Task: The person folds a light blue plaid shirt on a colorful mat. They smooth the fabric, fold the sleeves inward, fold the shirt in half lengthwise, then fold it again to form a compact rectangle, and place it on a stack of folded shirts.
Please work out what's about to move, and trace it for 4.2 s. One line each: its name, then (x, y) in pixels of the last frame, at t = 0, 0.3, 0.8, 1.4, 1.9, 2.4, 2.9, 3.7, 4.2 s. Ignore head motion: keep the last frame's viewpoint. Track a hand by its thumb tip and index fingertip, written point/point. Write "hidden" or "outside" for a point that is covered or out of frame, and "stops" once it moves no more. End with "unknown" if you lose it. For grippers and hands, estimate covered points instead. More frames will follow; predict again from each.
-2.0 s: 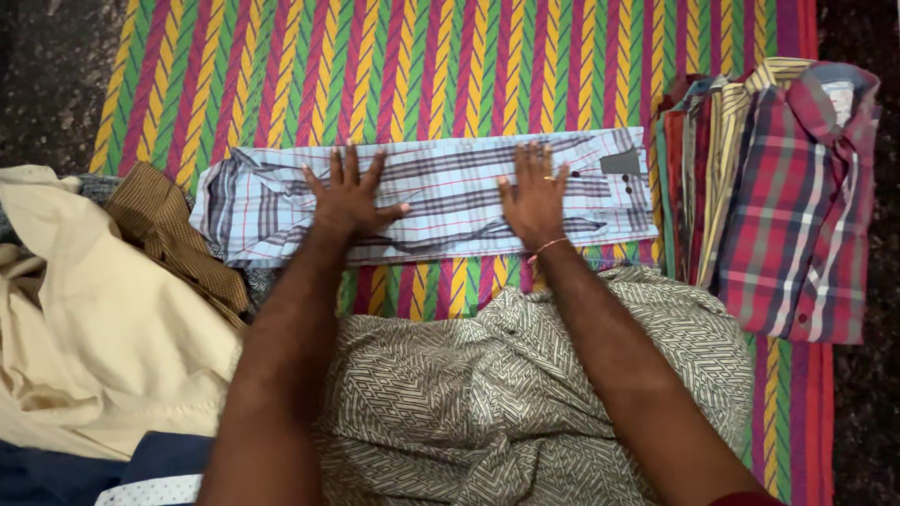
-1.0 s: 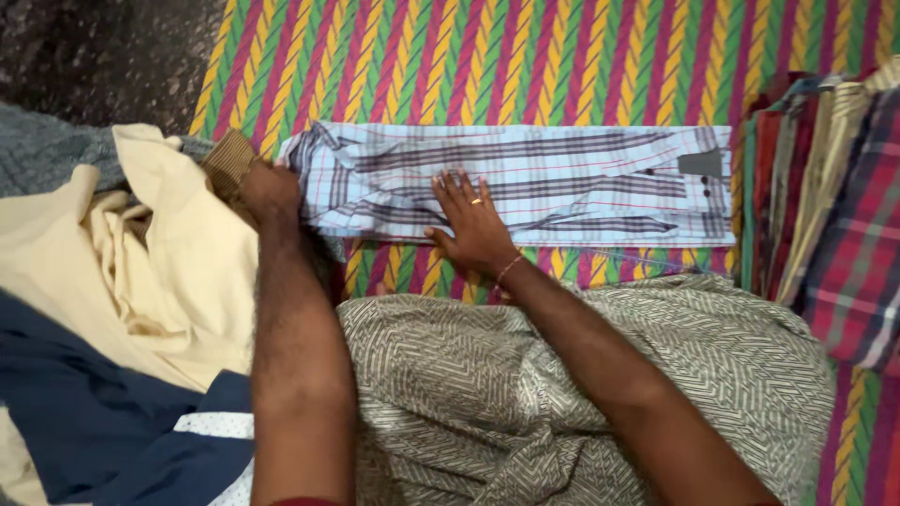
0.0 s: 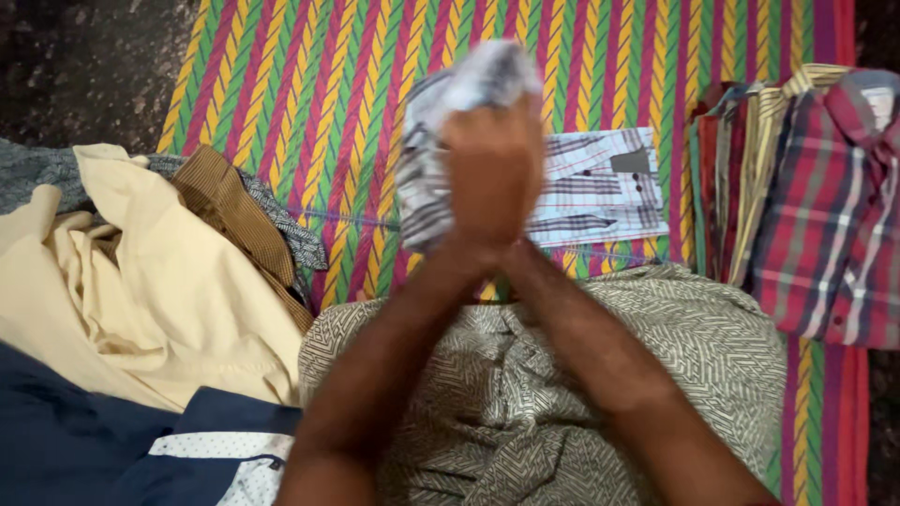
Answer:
light blue plaid shirt: (527, 169) (573, 153) (608, 161) (597, 180) (586, 178) (568, 182) (567, 192) (559, 196) (559, 196)
left hand: (535, 121)/(517, 88) (663, 245)/(665, 184) (558, 256)/(552, 171) (520, 220)/(531, 178) (501, 228)/(512, 184) (537, 262)/(515, 213) (488, 168)/(482, 150) (542, 200)/(530, 196) (532, 205)/(523, 196)
right hand: (502, 170)/(463, 158) (621, 177)/(584, 160) (628, 166)/(645, 129) (634, 195)/(647, 161) (661, 198)/(663, 188) (654, 208)/(655, 196) (665, 182)/(682, 153) (589, 177)/(594, 174) (579, 181)/(592, 177)

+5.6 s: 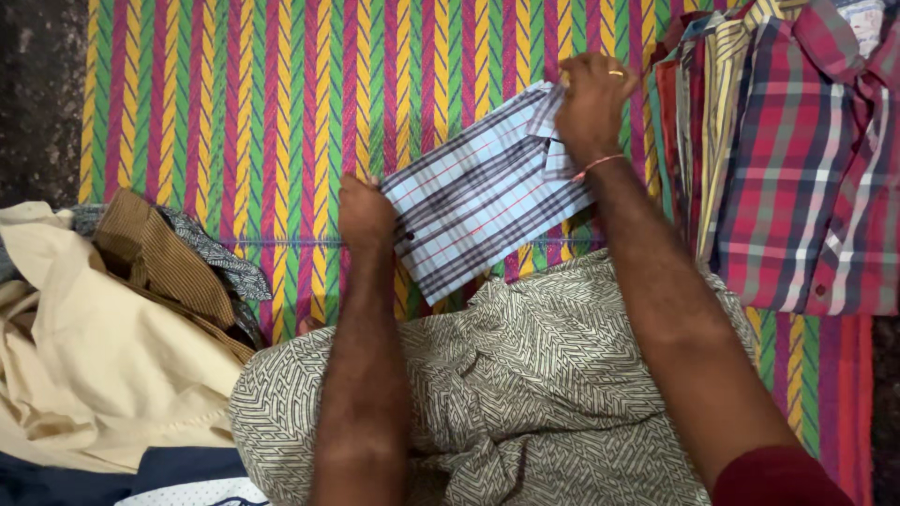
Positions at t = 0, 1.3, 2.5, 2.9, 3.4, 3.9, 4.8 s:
left hand: (371, 178)/(354, 185) (451, 211)/(409, 183) (504, 214)/(468, 168) (502, 215)/(466, 169) (502, 215)/(464, 167) (500, 211)/(466, 166) (440, 201)/(401, 176)
right hand: (571, 84)/(560, 61) (450, 207)/(437, 171) (549, 132)/(574, 146) (554, 127)/(565, 131) (564, 127)/(564, 133) (513, 143)/(529, 101) (461, 181)/(471, 139)

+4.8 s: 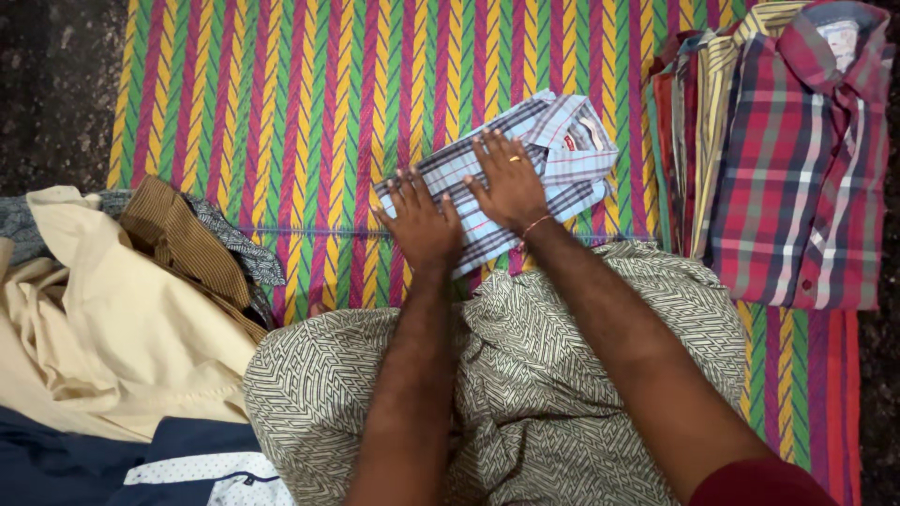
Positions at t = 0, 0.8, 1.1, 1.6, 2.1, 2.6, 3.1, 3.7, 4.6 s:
light blue plaid shirt: (496, 179) (502, 185) (488, 192) (486, 189) (486, 185) (478, 187) (477, 184) (475, 185) (482, 155)
left hand: (446, 197)/(409, 170) (372, 181)/(349, 176) (365, 215)/(356, 223) (419, 229)/(402, 236) (429, 233)/(405, 240) (409, 229)/(380, 224) (458, 262)/(430, 260) (408, 215)/(357, 218) (433, 240)/(414, 243)
right hand: (467, 177)/(478, 137) (407, 271)/(387, 226) (413, 307)/(383, 274) (447, 239)/(461, 189) (497, 226)/(526, 187) (531, 220)/(578, 197) (573, 192)/(577, 202) (536, 210)/(582, 195) (522, 178)/(541, 171)

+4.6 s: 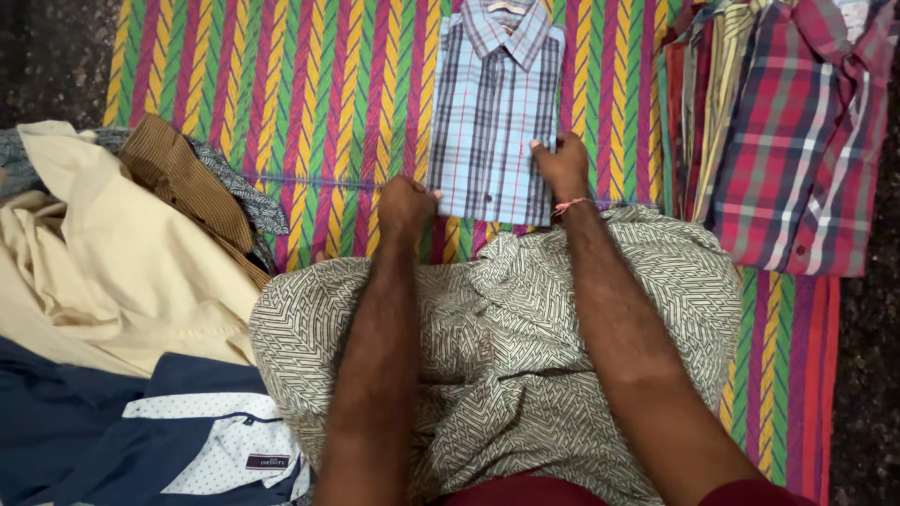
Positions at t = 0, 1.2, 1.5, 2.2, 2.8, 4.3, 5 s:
light blue plaid shirt: (495, 115) (470, 117) (468, 117) (470, 122) (478, 112) (468, 114) (477, 115)
left hand: (441, 198)/(422, 200) (446, 231)/(433, 239) (440, 235)/(422, 234) (446, 191)/(431, 177) (528, 241)/(503, 182) (466, 173)/(466, 172) (427, 164)/(415, 161)
right hand: (533, 143)/(551, 137) (543, 180)/(555, 186) (552, 177)/(554, 175) (539, 168)/(546, 137) (494, 167)/(495, 137) (462, 136)/(485, 89) (448, 249)/(447, 202)

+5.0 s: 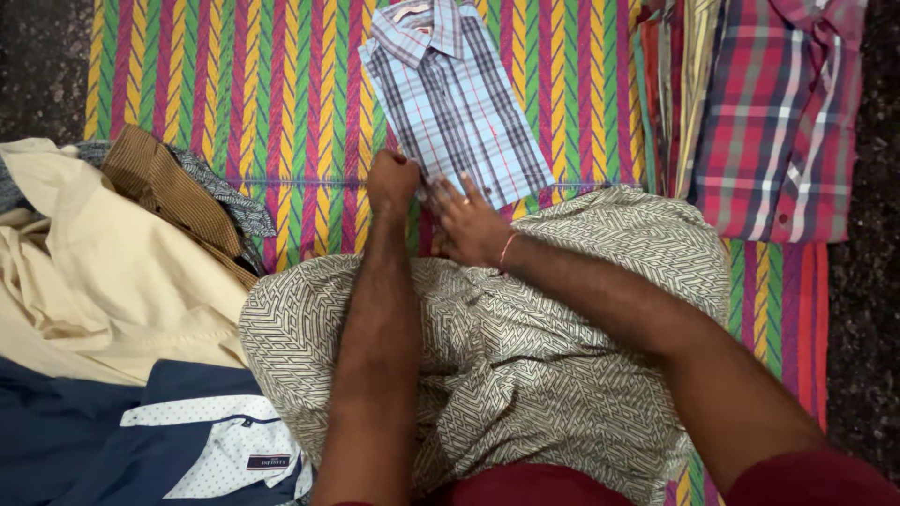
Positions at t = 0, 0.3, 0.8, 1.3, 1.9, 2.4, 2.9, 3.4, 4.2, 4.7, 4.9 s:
left hand: (410, 161)/(397, 159) (417, 160)/(397, 164) (440, 176)/(423, 189) (452, 228)/(423, 221) (448, 229)/(426, 221) (447, 222)/(424, 220) (416, 145)/(406, 153) (393, 87)/(395, 95) (373, 59)/(360, 70) (393, 48)/(381, 53) (427, 53)/(420, 71)
right hand: (435, 242)/(430, 197) (429, 264)/(417, 249) (466, 192)/(481, 150) (472, 190)/(491, 150) (475, 179)/(502, 132) (475, 161)/(513, 122) (464, 143)/(497, 108) (451, 149)/(485, 106) (451, 150)/(481, 101) (451, 146)/(474, 100) (456, 138)/(482, 94)

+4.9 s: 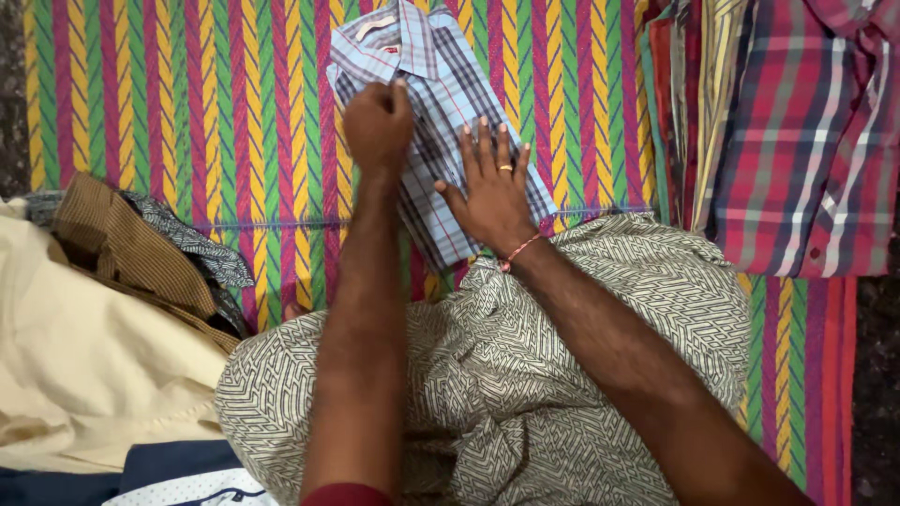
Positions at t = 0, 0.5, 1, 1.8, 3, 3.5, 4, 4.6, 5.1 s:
light blue plaid shirt: (436, 135) (440, 131) (443, 137) (435, 140) (438, 155) (433, 152) (431, 151) (433, 168) (440, 154)
left hand: (401, 84)/(394, 103) (427, 86)/(414, 103) (438, 103)/(432, 100) (468, 157)/(444, 114) (434, 268)/(409, 260) (427, 257)/(418, 268) (419, 263)/(417, 279) (409, 266)/(402, 258) (524, 279)/(490, 230)
right hand: (439, 183)/(467, 130) (436, 198)/(460, 141) (455, 178)/(490, 129) (481, 230)/(499, 187) (542, 214)/(551, 197) (536, 208)/(542, 204) (531, 212)/(543, 201) (540, 218)/(543, 194) (465, 211)/(455, 171)

